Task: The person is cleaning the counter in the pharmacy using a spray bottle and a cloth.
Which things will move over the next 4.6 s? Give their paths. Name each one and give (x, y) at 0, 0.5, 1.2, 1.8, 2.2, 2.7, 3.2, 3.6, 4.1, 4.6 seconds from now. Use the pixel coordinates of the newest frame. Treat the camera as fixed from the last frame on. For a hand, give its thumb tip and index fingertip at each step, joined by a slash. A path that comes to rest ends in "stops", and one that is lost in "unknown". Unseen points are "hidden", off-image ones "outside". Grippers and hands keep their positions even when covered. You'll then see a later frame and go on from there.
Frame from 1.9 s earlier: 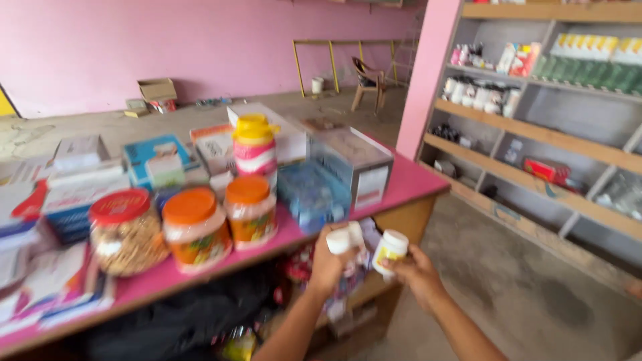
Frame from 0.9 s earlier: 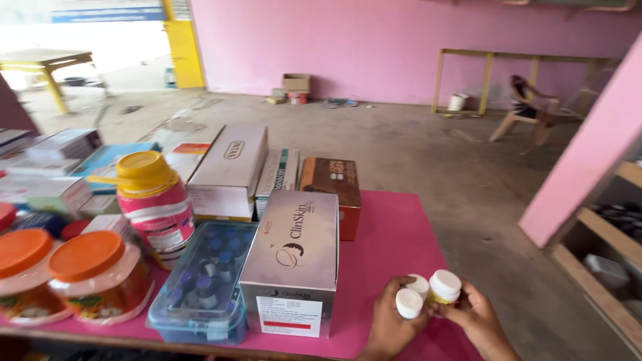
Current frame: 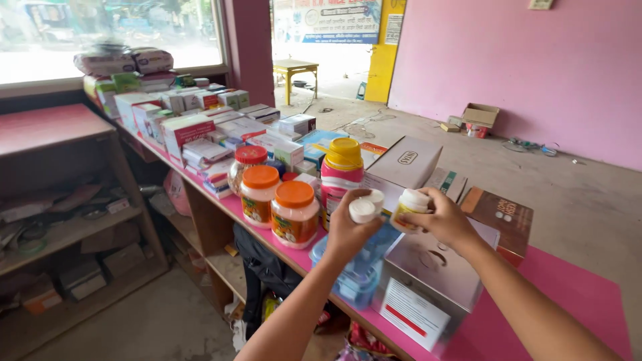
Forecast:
small white bottle with yellow label: (410, 210) (390, 217) (391, 219) (391, 221) (393, 220) (388, 224) hidden hidden hidden hidden
small white pill bottle: (374, 202) (369, 204) (381, 224) (375, 213) (375, 213) (375, 213) hidden hidden hidden hidden
left hand: (383, 222)/(373, 196) (376, 224)/(361, 199) (375, 235)/(357, 201) (360, 217)/(354, 211) (365, 220)/(360, 213) (338, 213)/(332, 217) (57, 293)/(55, 299) outside outside unknown
right hand: (405, 217)/(413, 200) (388, 224)/(402, 216) (378, 230)/(371, 203) (383, 214)/(387, 203) (394, 214)/(400, 210) (360, 197)/(362, 193) (106, 267)/(110, 254) outside outside outside

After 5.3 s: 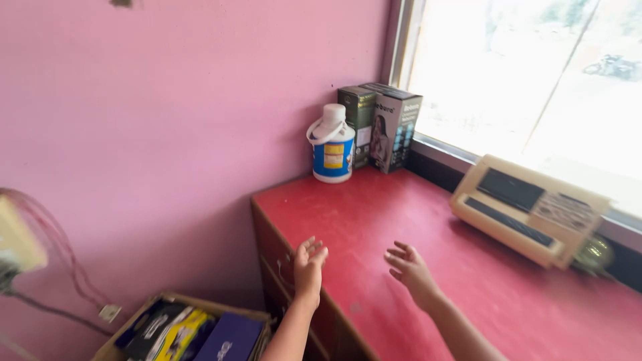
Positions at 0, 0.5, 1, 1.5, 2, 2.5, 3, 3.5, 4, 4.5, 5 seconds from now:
white jug with blue label and handle: (332, 146) (332, 146) (332, 151) (384, 194) outside outside hidden hidden hidden hidden hidden
left hand: (323, 249)/(316, 238) (325, 186)/(309, 180) (310, 164)/(315, 167) (362, 208)/(368, 205) outside outside unknown
right hand: (391, 256)/(393, 244) (357, 196)/(369, 191) (348, 175)/(355, 167) (395, 244)/(414, 213) outside outside unknown

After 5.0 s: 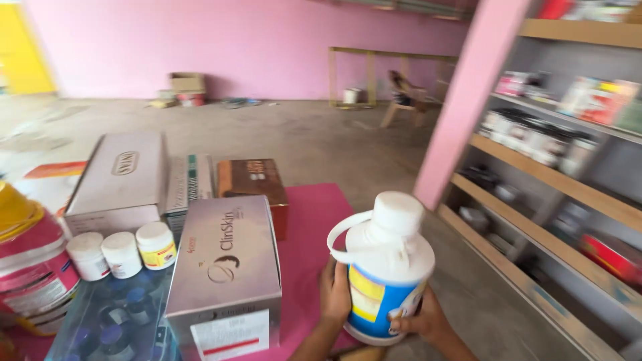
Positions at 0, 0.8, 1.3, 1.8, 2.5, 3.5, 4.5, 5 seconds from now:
white jug with blue label and handle: (383, 273) (308, 178) (325, 173) hidden hidden hidden hidden hidden
left hand: (343, 258)/(353, 255) (312, 227)/(304, 220) (328, 271)/(315, 258) unknown
right hand: (395, 326)/(398, 272) (312, 213)/(309, 186) (323, 258)/(317, 240) outside unknown

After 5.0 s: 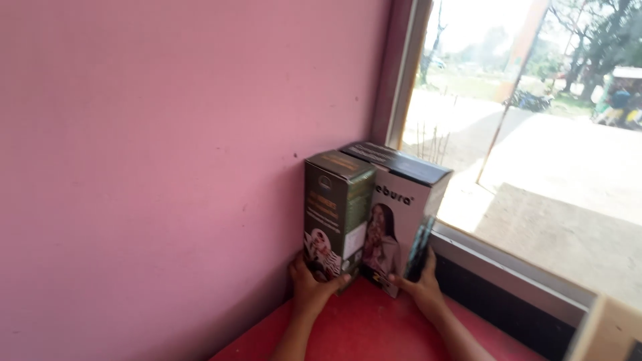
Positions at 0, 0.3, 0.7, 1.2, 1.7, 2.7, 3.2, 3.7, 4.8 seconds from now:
tall green Oxi-Women's carton: (337, 221) (336, 217) (340, 224) (348, 286) outside hidden hidden hidden hidden
Nebura nebulizer box: (400, 221) (398, 222) (403, 226) (428, 283) outside hidden hidden hidden hidden
left hand: (347, 277)/(302, 248) (354, 274)/(300, 250) (344, 272)/(304, 255) (330, 328)/(320, 281) outside unknown
right hand: (391, 275)/(431, 244) (386, 278)/(431, 245) (388, 286)/(432, 249) (409, 360)/(460, 304) outside unknown

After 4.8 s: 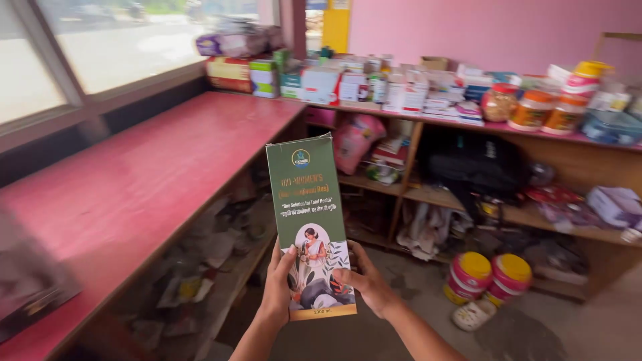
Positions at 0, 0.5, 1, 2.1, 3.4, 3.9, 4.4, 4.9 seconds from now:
tall green Oxi-Women's carton: (310, 229) (535, 183) outside outside outside stops
left hand: (294, 248)/(293, 228) (503, 198)/(500, 188) outside outside outside outside (610, 311)/(607, 309) (339, 357)/(324, 360)
right hand: (339, 271)/(338, 243) (525, 238)/(531, 230) outside outside outside outside (535, 259)/(515, 243) (326, 267)/(310, 253)

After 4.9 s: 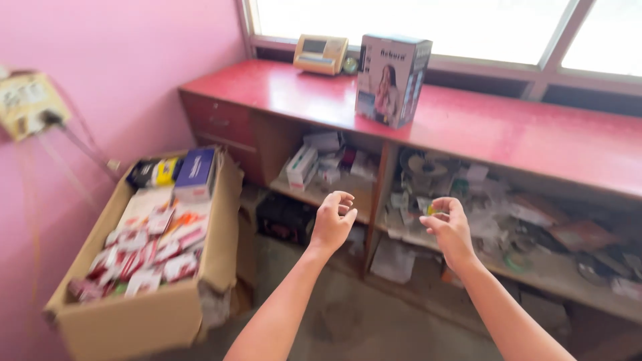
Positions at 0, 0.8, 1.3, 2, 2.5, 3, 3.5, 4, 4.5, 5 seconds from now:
Nebura nebulizer box: (391, 80) (388, 85) (411, 92) (572, 358) hidden hidden hidden hidden hidden hidden
left hand: (354, 209)/(351, 198) (365, 97)/(351, 96) (372, 104)/(380, 109) (537, 306)/(564, 334) outside unknown
right hand: (425, 215)/(434, 200) (408, 119)/(429, 94) (406, 129)/(443, 103) outside unknown

